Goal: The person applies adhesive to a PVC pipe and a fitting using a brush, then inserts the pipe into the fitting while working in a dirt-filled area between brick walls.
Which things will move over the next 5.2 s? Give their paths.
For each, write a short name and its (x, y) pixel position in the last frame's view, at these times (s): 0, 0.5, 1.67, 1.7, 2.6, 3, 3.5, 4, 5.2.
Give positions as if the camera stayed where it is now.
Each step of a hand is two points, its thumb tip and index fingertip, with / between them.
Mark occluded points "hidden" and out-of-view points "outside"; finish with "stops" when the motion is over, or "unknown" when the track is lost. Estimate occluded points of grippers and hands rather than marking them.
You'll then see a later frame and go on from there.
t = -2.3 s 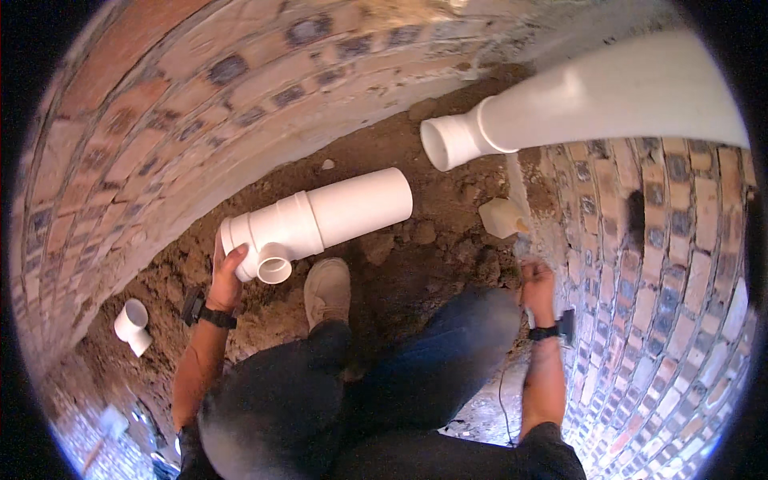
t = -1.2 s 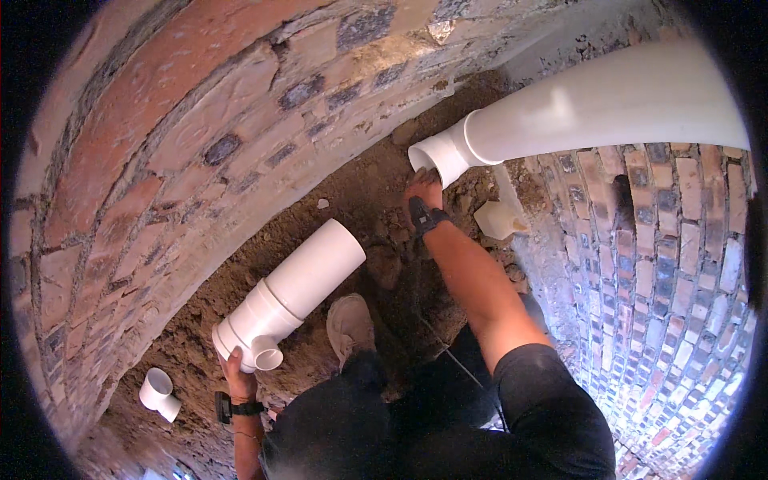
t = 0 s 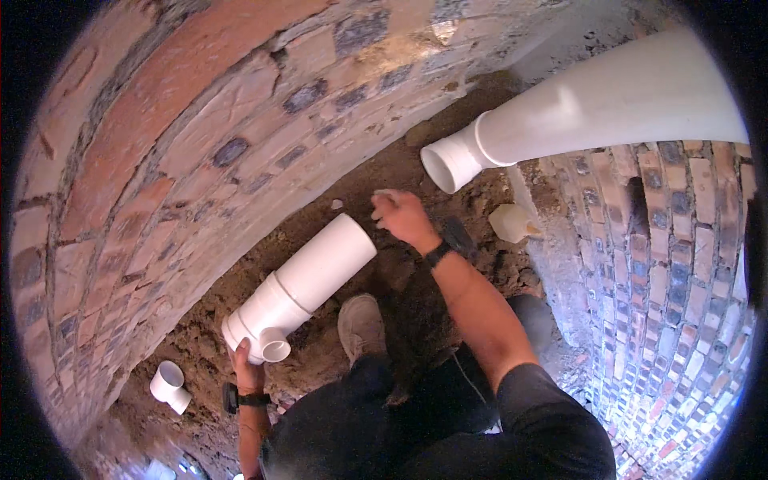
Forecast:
white PVC pipe with tee fitting: (298, 288) (358, 258) (361, 245) (359, 245) (360, 240) (367, 238) (369, 238) (351, 255) (337, 263)
wooden-handled brush: (533, 229) (533, 229) (528, 227) (529, 227) (545, 234) (544, 234) (549, 238) (479, 222) (465, 222)
left hand: (242, 339)/(237, 321) (282, 277)/(286, 270) (286, 256)/(294, 253) (287, 257)/(295, 254) (286, 250)/(296, 245) (292, 247)/(301, 241) (292, 244)/(298, 238) (261, 261)/(267, 252) (231, 277)/(248, 264)
right hand: (369, 198)/(375, 188) (449, 211)/(434, 223) (527, 222)/(529, 224) (529, 223)/(530, 224) (557, 235)/(553, 238) (557, 237)/(553, 240) (569, 241)/(562, 240) (511, 209)/(504, 210) (493, 208)/(484, 210)

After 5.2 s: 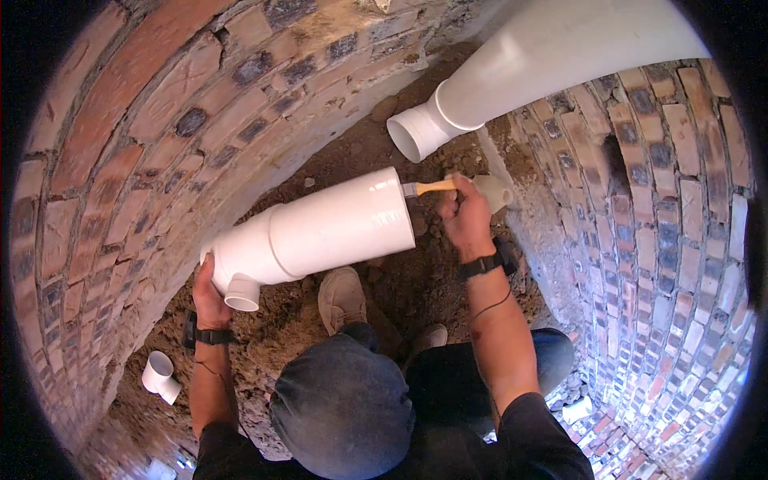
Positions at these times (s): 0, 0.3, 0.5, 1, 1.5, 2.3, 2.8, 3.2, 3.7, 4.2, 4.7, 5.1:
white PVC pipe with tee fitting: (307, 236) (311, 244) (310, 240) (301, 224) (316, 252) (308, 236) (305, 235) (311, 233) (284, 248) (273, 262) (269, 259) (267, 257)
wooden-handled brush: (430, 187) (433, 180) (435, 195) (432, 206) (433, 186) (514, 200) (527, 209) (515, 221) (407, 184) (400, 169) (393, 150) (392, 162)
left hand: (205, 252)/(222, 241) (213, 258)/(226, 246) (213, 256)/(225, 244) (213, 252)/(226, 242) (216, 256)/(230, 245) (226, 251)/(237, 245) (224, 255)/(235, 247) (233, 250)/(241, 243) (210, 277)/(219, 269) (199, 295)/(209, 288) stops
right hand: (459, 173)/(451, 175) (479, 150)/(470, 156) (479, 155)/(467, 165) (480, 181)/(468, 185) (473, 170)/(463, 172) (523, 193)/(524, 193) (546, 210)/(541, 215) (518, 237)/(515, 242) (408, 207)/(401, 208) (389, 174)/(385, 174) (378, 159)/(373, 158) (377, 167)/(373, 168)

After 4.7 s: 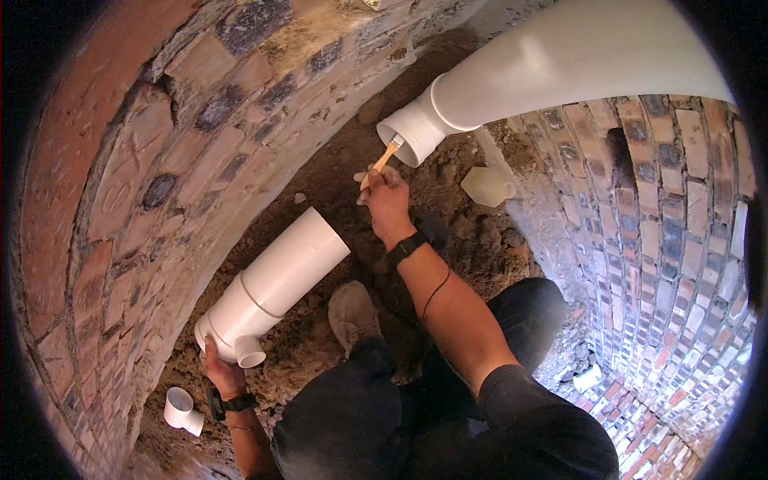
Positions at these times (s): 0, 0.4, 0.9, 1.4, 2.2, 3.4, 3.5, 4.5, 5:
white PVC pipe with tee fitting: (271, 284) (269, 284) (270, 281) (264, 286) (266, 282) (300, 232) (303, 229) (318, 207) (317, 206)
wooden-handled brush: (386, 155) (386, 167) (386, 168) (374, 148) (390, 164) (494, 214) (511, 217) (515, 189) (523, 189)
left hand: (206, 337)/(213, 324) (203, 338)/(212, 322) (202, 331)/(211, 320) (200, 336)/(207, 323) (219, 338)/(207, 327) (226, 275)/(234, 265) (228, 272)/(237, 261) (246, 250)/(251, 241) (246, 248)/(254, 240)
right hand: (371, 166)/(365, 166) (370, 173)/(367, 174) (366, 175)/(360, 175) (363, 161)/(359, 167) (375, 173)/(370, 179) (495, 230)/(495, 231) (511, 226)/(513, 229) (524, 185)/(534, 190) (536, 177)/(540, 181)

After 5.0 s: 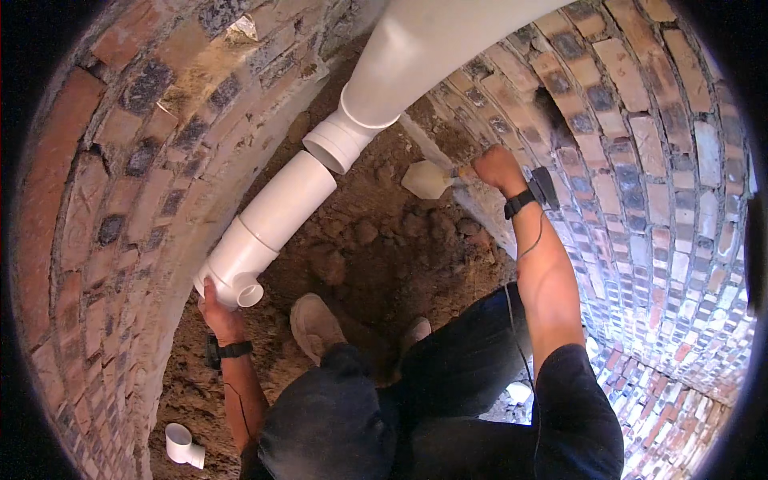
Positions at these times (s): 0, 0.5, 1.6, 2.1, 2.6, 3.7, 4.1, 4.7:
white PVC pipe with tee fitting: (265, 228) (266, 229) (277, 212) (278, 215) (285, 209) (285, 212) (287, 214) (282, 208)
left hand: (205, 277)/(214, 269) (205, 278)/(215, 267) (223, 263)/(235, 256) (241, 266)/(252, 264) (220, 246)/(236, 236) (238, 249)/(242, 249) (241, 250)/(242, 253) (237, 240)/(244, 234)
right hand: (478, 161)/(484, 164) (453, 180)/(460, 182) (337, 256)/(344, 255) (272, 264)/(288, 258) (359, 182)/(359, 181) (414, 77)/(403, 77) (427, 78)/(409, 77) (429, 104)/(418, 101)

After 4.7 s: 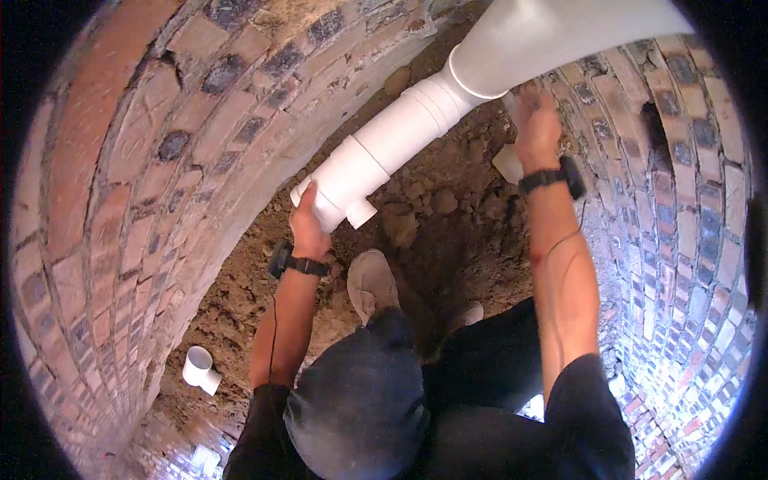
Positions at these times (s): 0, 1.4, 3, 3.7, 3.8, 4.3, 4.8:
left hand: (312, 180)/(321, 177) (294, 180)/(306, 184) (304, 178)/(335, 176) stops
right hand: (536, 88)/(524, 82) (384, 208)/(369, 215) (380, 197)/(372, 199) (378, 196)/(370, 201) (378, 197)/(371, 201) (377, 195)/(368, 198) (394, 205)/(373, 202)

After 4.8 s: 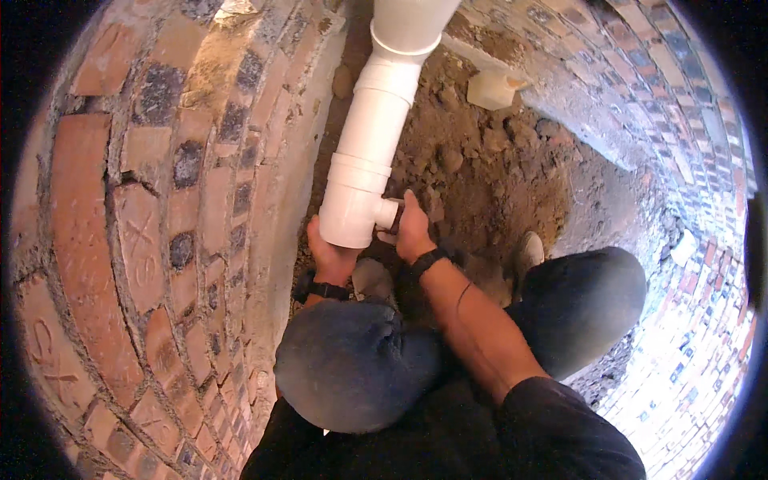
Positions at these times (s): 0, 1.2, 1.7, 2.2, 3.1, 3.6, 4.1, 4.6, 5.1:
white PVC pipe with tee fitting: (362, 168) (367, 166) (362, 167) (356, 168) (362, 161) (351, 165) (342, 167) (308, 183) (323, 180)
left hand: (317, 211)/(343, 197) (323, 215)/(342, 204) (330, 221)/(342, 205) (315, 215)/(341, 206) (313, 228)/(320, 218) (317, 224)/(323, 214) (306, 229)/(322, 215) (300, 224)/(301, 218) (327, 262)/(306, 256)
right hand: (407, 189)/(387, 198) outside outside outside outside outside (624, 197)/(620, 179) (559, 304)/(557, 296) (558, 287)/(554, 277)

